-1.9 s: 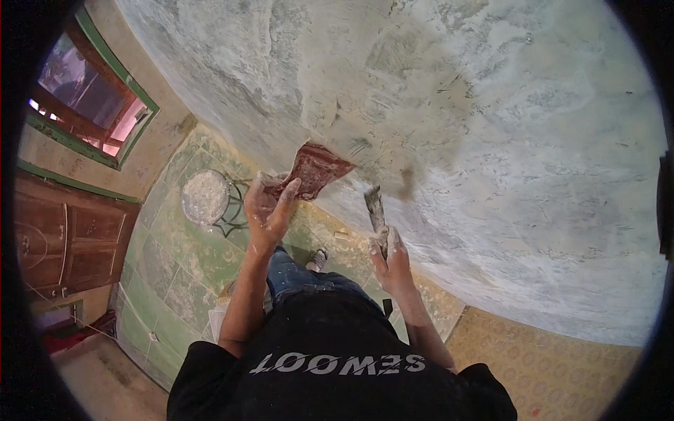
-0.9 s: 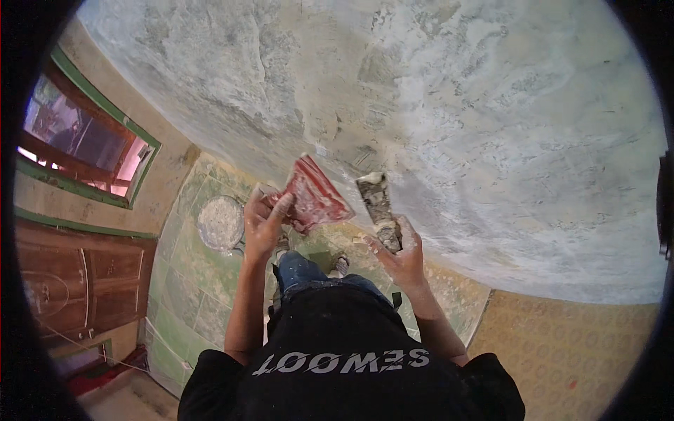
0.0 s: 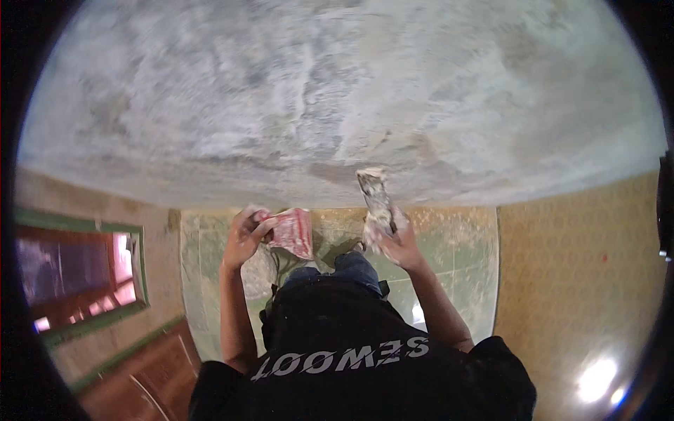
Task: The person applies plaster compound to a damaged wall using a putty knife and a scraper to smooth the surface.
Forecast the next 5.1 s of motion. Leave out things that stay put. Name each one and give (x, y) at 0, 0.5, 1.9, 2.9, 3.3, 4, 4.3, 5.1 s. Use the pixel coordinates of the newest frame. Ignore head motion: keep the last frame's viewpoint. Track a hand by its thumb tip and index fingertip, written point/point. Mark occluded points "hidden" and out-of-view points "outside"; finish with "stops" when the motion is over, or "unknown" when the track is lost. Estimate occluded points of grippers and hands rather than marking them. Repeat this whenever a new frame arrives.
red plastic scraper: (291, 232) (283, 224) (389, 165) (369, 164) (370, 203) (382, 193) (388, 169) (364, 210)
metal putty knife: (377, 202) (388, 167) (438, 190) (432, 186) (417, 181) (447, 193) (449, 190) (394, 185)
left hand: (274, 225)/(271, 220) (268, 212)/(267, 206) (381, 179)/(375, 177) (360, 178)/(350, 174) (356, 205)/(348, 205) (368, 202)/(359, 204) (379, 174)/(371, 180) (351, 220)/(347, 218)
right hand: (377, 229)/(367, 218) (376, 182)/(393, 178) (433, 202)/(440, 189) (430, 202)/(434, 186) (414, 199)/(421, 181) (440, 210)/(444, 199) (444, 205)/(446, 195) (396, 198)/(397, 188)

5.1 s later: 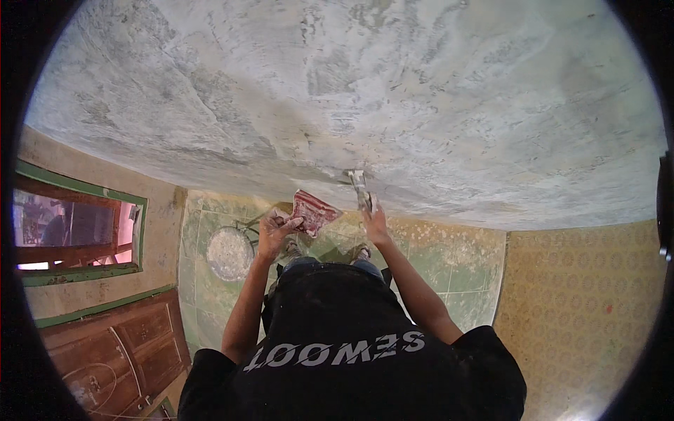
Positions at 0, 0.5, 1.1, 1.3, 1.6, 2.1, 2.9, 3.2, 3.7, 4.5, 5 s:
red plastic scraper: (312, 213) (287, 209) (283, 218) (272, 213) (271, 184) (284, 192) (269, 200) (261, 203) (245, 207) (277, 208) (356, 183)
metal putty knife: (361, 192) (327, 224) (313, 203) (317, 214) (342, 207) (323, 207) (352, 206) (354, 185) (353, 186) (366, 211) (408, 211)
left hand: (297, 222)/(293, 218) (277, 195)/(281, 196) (273, 198)/(283, 195) (261, 194)/(270, 191) (249, 185)/(252, 184) (263, 202)/(262, 196) (251, 198)/(249, 196) (242, 199)/(239, 197) (228, 204)/(225, 204) (257, 203)/(259, 201) (339, 189)/(338, 190)
right hand: (361, 206)/(366, 195) (338, 231)/(345, 222) (328, 221)/(325, 193) (339, 227)/(338, 205) (364, 220)/(355, 227) (344, 222)/(338, 238) (339, 229)/(338, 216) (336, 198)/(350, 192) (338, 197)/(352, 195) (355, 222)/(369, 216) (402, 226)/(412, 214)

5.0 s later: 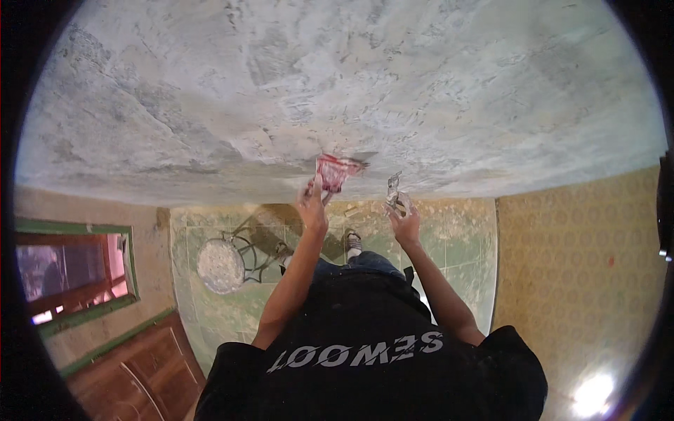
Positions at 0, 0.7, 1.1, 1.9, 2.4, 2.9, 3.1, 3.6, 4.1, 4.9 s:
red plastic scraper: (335, 172) (334, 191) (311, 146) (324, 171) (319, 147) (320, 167) (334, 136) (269, 132) (302, 162) (342, 133)
left hand: (318, 180)/(318, 182) (322, 201)/(319, 202) (295, 165)/(297, 165) (308, 184)/(310, 186) (301, 166)/(302, 166) (305, 180)/(306, 182) (308, 152)/(310, 154) (256, 159)/(259, 155) (282, 178)/(281, 177) (315, 149)/(312, 157)
right hand: (389, 209)/(398, 196) (395, 221)/(399, 205) (397, 215)/(400, 201) (388, 210)/(390, 196) (383, 209)/(384, 195) (394, 212)/(396, 197) (391, 210)/(390, 196) stops

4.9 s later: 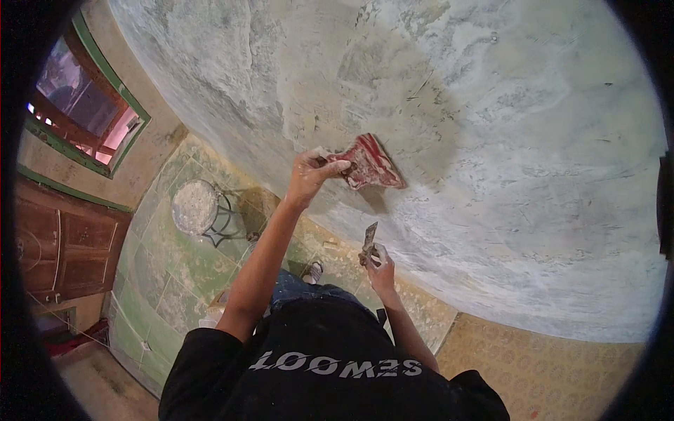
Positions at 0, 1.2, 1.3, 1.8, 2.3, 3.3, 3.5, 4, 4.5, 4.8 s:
red plastic scraper: (368, 164) (365, 169) (357, 169) (361, 162) (365, 149) (357, 145) (329, 169) (338, 166) (346, 149) (323, 186)
left hand: (339, 162)/(333, 167) (339, 181)/(334, 184) (339, 169)/(334, 174) (341, 163)/(336, 167) (339, 153)/(333, 160) (327, 158)/(323, 162) (314, 168)/(310, 169) (316, 164)/(310, 164) (322, 149)/(314, 155) (303, 190)/(295, 196)

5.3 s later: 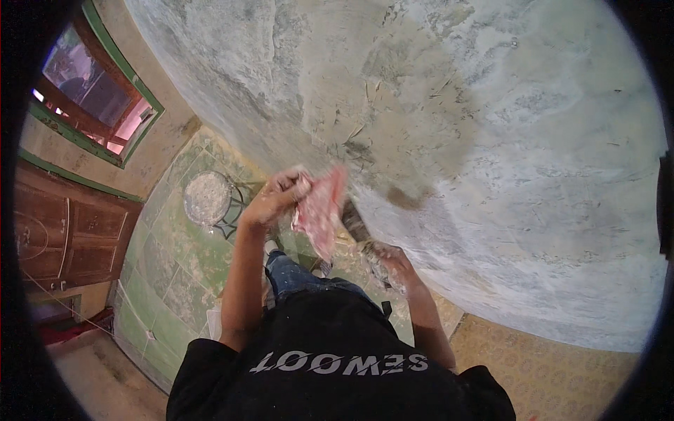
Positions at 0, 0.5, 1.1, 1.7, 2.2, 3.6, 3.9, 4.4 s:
red plastic scraper: (320, 213) (264, 197) (230, 186) (231, 153) (267, 133) (349, 160) (330, 173) (347, 175)
metal putty knife: (363, 238) (335, 227) (276, 212) (270, 200) (382, 207) (412, 220) (413, 220) (417, 229)
left hand: (298, 184)/(302, 180) (258, 177)/(259, 178) (233, 160)/(235, 160) (237, 139)/(245, 143) (254, 121)/(257, 121) (323, 158)/(321, 153) (312, 174)/(311, 172) (323, 176)/(319, 177)
right hand: (386, 253)/(374, 241) (364, 251)/(357, 237) (292, 215)/(299, 217) (270, 226)/(279, 208) (371, 231)/(368, 220) (411, 235)/(398, 230) (416, 240)/(406, 231) (418, 246)/(403, 242)

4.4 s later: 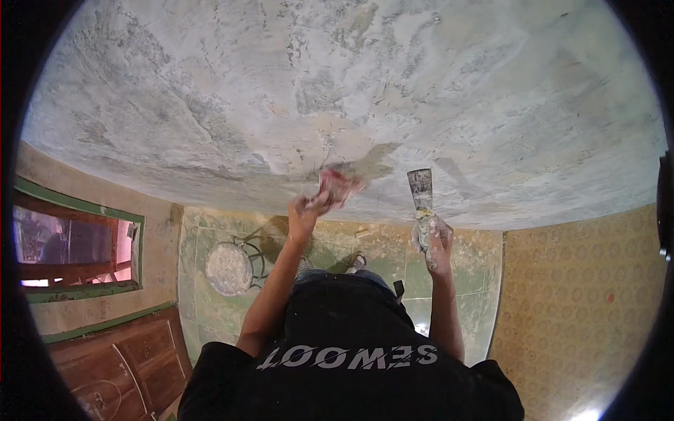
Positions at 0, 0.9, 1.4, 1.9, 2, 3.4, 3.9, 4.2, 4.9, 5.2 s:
red plastic scraper: (337, 188) (321, 227) (345, 171) (301, 222) (300, 225) (250, 228) (240, 227) (239, 229) (276, 227) (295, 229)
metal putty knife: (423, 205) (384, 219) (383, 222) (380, 231) (347, 239) (311, 221) (305, 242) (298, 257) (325, 255) (356, 239)
left hand: (318, 202)/(314, 204) (311, 225)/(310, 230) (331, 164)/(340, 168) (288, 237)/(287, 229) (287, 234)/(285, 226) (238, 212)/(251, 207) (221, 206)/(230, 203) (222, 204)/(231, 199) (262, 215)/(263, 218) (278, 219)/(278, 223)
right hand: (433, 220)/(418, 222) (392, 233)/(385, 239) (390, 239)/(380, 242) (391, 246)/(382, 250) (363, 249)/(359, 253) (316, 246)/(325, 227) (316, 259)/(311, 259) (314, 261)/(311, 258) (350, 254)/(349, 255) (385, 253)/(378, 238)

